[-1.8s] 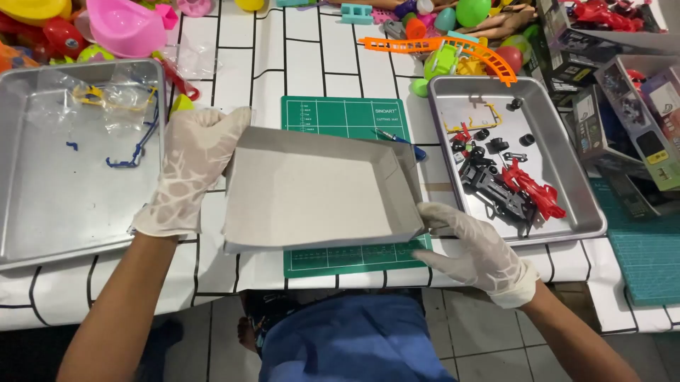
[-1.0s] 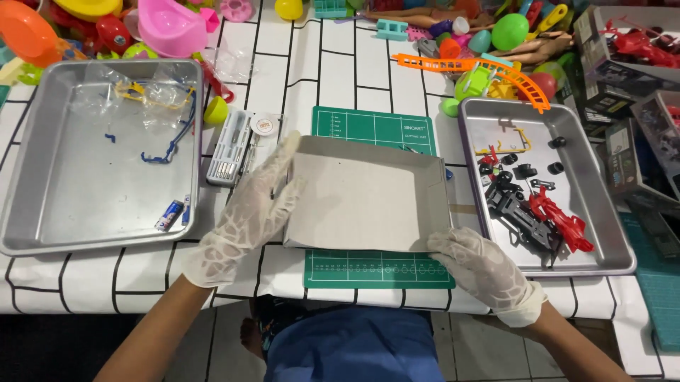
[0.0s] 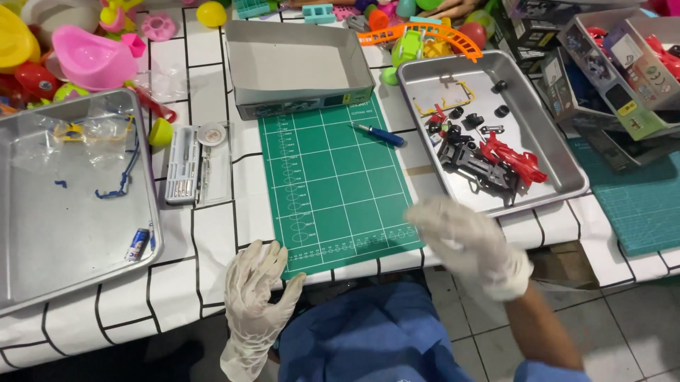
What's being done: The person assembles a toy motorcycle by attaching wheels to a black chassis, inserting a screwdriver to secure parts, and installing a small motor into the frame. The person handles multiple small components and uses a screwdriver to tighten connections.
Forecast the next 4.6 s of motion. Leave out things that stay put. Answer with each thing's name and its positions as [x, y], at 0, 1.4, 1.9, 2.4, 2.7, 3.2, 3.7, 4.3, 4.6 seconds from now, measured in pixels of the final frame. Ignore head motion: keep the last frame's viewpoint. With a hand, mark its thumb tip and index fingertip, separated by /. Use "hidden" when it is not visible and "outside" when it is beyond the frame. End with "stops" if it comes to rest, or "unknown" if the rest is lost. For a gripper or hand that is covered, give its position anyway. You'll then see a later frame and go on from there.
blue-handled screwdriver: [380, 134] [380, 134] [380, 134] [380, 134] [380, 134] [380, 129] [373, 120] stops
black toy chassis: [478, 168] [478, 168] [478, 168] [478, 168] [478, 168] [478, 168] [482, 146] [408, 201] [351, 174]
red toy body shell: [515, 160] [515, 160] [515, 160] [515, 160] [515, 147] [531, 126] [545, 78] stops
right hand: [426, 235]/[417, 222] [415, 222]/[406, 221] [486, 260]/[470, 253] [546, 267]/[516, 250] [531, 163]/[530, 146] [556, 114]/[548, 112] [500, 164]/[495, 134] [427, 163]/[424, 184] [484, 125]/[478, 113]

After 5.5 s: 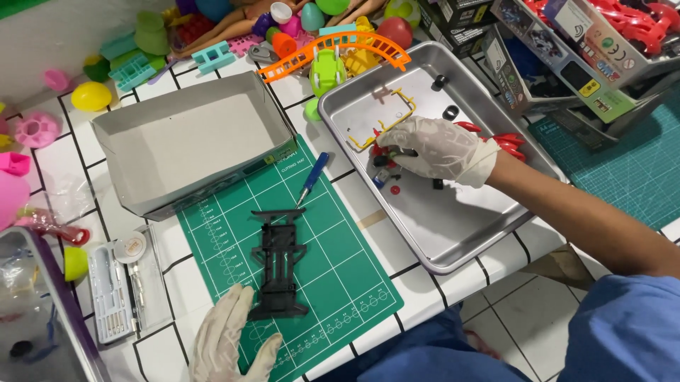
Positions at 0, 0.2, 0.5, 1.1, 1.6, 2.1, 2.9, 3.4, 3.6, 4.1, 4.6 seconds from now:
left hand: [280, 335]/[250, 288] [281, 340]/[251, 289] [277, 340]/[251, 291] [282, 366]/[266, 306] [292, 361]/[266, 311] [289, 354]/[262, 307] [293, 346]/[268, 317] [280, 347]/[263, 299] [277, 330]/[259, 289] [340, 348]/[303, 304] [320, 309]/[313, 293]
right hand: [397, 160]/[379, 141] [394, 163]/[381, 144] [401, 164]/[389, 156] [406, 152]/[395, 143] [441, 157]/[435, 153] [450, 155]/[441, 127] [440, 136]/[427, 138] [429, 164]/[416, 157] [425, 163]/[412, 157] [436, 240]/[424, 214] [341, 295]/[344, 277]

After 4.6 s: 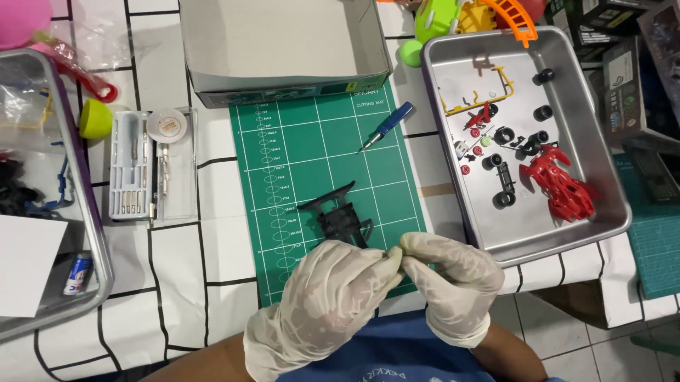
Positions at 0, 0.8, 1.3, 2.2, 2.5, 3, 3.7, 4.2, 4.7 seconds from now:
black toy chassis: [342, 225] [342, 225] [342, 225] [346, 250] [346, 242] [353, 230] [355, 226] [358, 223] [350, 216]
tiny metal contact piece: [389, 255] [390, 258] [384, 257] [394, 242] [393, 242] [392, 241] [390, 241] hidden hidden
left hand: [399, 269]/[398, 251] [378, 260]/[390, 253] [384, 260]/[379, 245] [339, 248]/[337, 203] [336, 253]/[315, 199] [357, 274]/[318, 212] [372, 291]/[345, 251] [367, 291]/[346, 253] [344, 274]/[351, 255]
right hand: [403, 260]/[415, 243] [398, 260]/[405, 246] [394, 258]/[402, 239] [399, 239]/[405, 223] [415, 240]/[423, 215] [408, 247]/[416, 224] [395, 250]/[400, 226] [388, 251]/[391, 228] [360, 249]/[360, 237]

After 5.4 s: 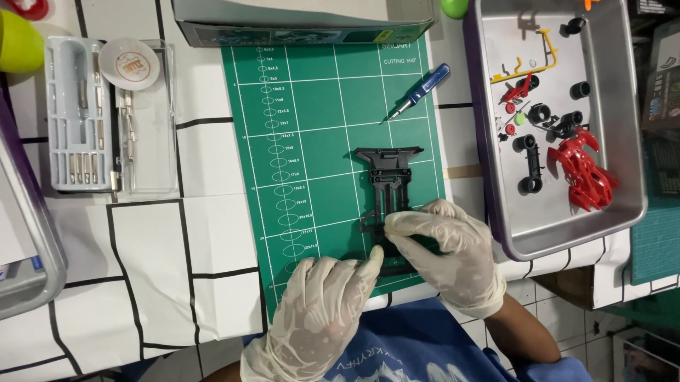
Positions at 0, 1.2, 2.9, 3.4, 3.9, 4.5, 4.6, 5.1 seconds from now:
blue-handled screwdriver: [420, 91] [420, 91] [420, 91] [420, 91] [420, 91] [407, 105] [409, 102] [482, 242]
black toy chassis: [390, 202] [394, 200] [402, 206] [402, 214] [398, 213] [392, 216] [391, 214] [395, 206]
left hand: [367, 264]/[378, 246] [371, 264]/[381, 250] [370, 271]/[380, 252] [368, 272]/[379, 252] [369, 273]/[380, 254] [361, 274]/[379, 272] [362, 273]/[380, 270] [368, 268]/[383, 259]
right hand: [385, 233]/[391, 226] [385, 238]/[388, 224] [394, 236]/[394, 221] [430, 245]/[397, 242] [417, 261]/[396, 252] [428, 95]/[415, 79] [415, 99]/[412, 80] [465, 258]/[469, 225]

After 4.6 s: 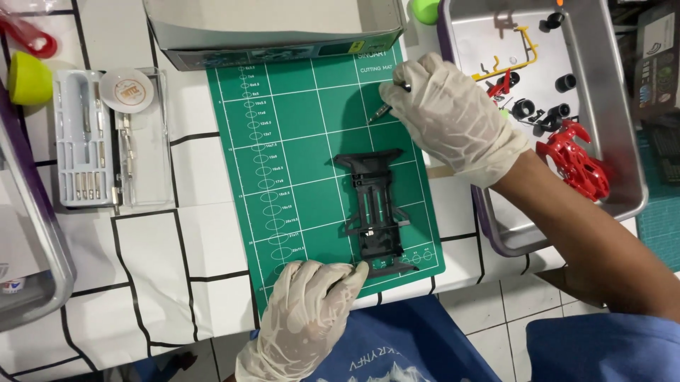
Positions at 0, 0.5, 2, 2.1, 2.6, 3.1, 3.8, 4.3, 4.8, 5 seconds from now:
blue-handled screwdriver: [389, 104] [458, 230] [428, 222] [428, 222] [424, 223] [433, 221] [424, 226] [420, 219] stops
black toy chassis: [374, 212] [378, 204] [378, 200] [378, 199] [375, 200] [376, 196] [373, 199] [372, 201] [375, 198] [375, 195]
left hand: [348, 270]/[364, 266] [353, 265]/[368, 256] [353, 264]/[370, 253] [361, 266]/[371, 252] [393, 264]/[377, 223] [393, 255]/[376, 217] [373, 270]/[373, 246] [375, 271]/[375, 253] [381, 267]/[375, 241] [373, 258]/[373, 233]
right hand: [395, 101]/[391, 83] [444, 251]/[447, 218] [416, 232]/[414, 230] [415, 231]/[414, 229] [409, 234]/[412, 229] [420, 234]/[419, 226] [408, 236]/[411, 227] [407, 231]/[408, 218] stops

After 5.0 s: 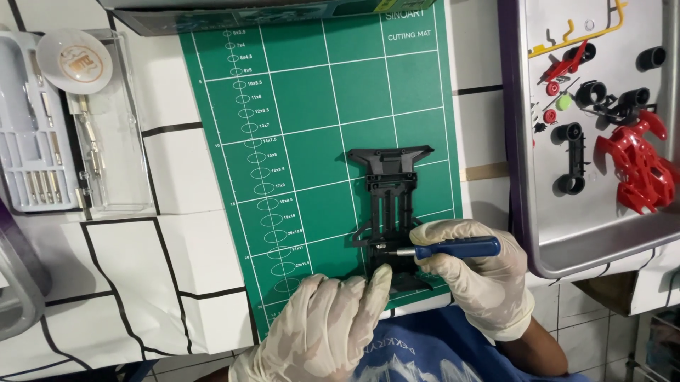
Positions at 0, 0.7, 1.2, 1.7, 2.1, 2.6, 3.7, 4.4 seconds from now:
blue-handled screwdriver: [447, 249] [422, 311] [444, 307] [515, 271] [473, 247] [534, 267] [402, 330] [518, 316]
left hand: [386, 294]/[388, 267] [383, 319]/[388, 287] [383, 312]/[386, 283] [383, 318]/[385, 287] [373, 312]/[362, 284] [366, 320]/[348, 286] [372, 302]/[352, 252] [360, 297]/[355, 271]
right hand: [429, 261]/[425, 243] [412, 305]/[420, 293] [423, 301]/[431, 299] [488, 276]/[465, 264] [462, 266]/[484, 235] [530, 283]/[527, 271] [396, 315]/[395, 279] [467, 311]/[461, 305]

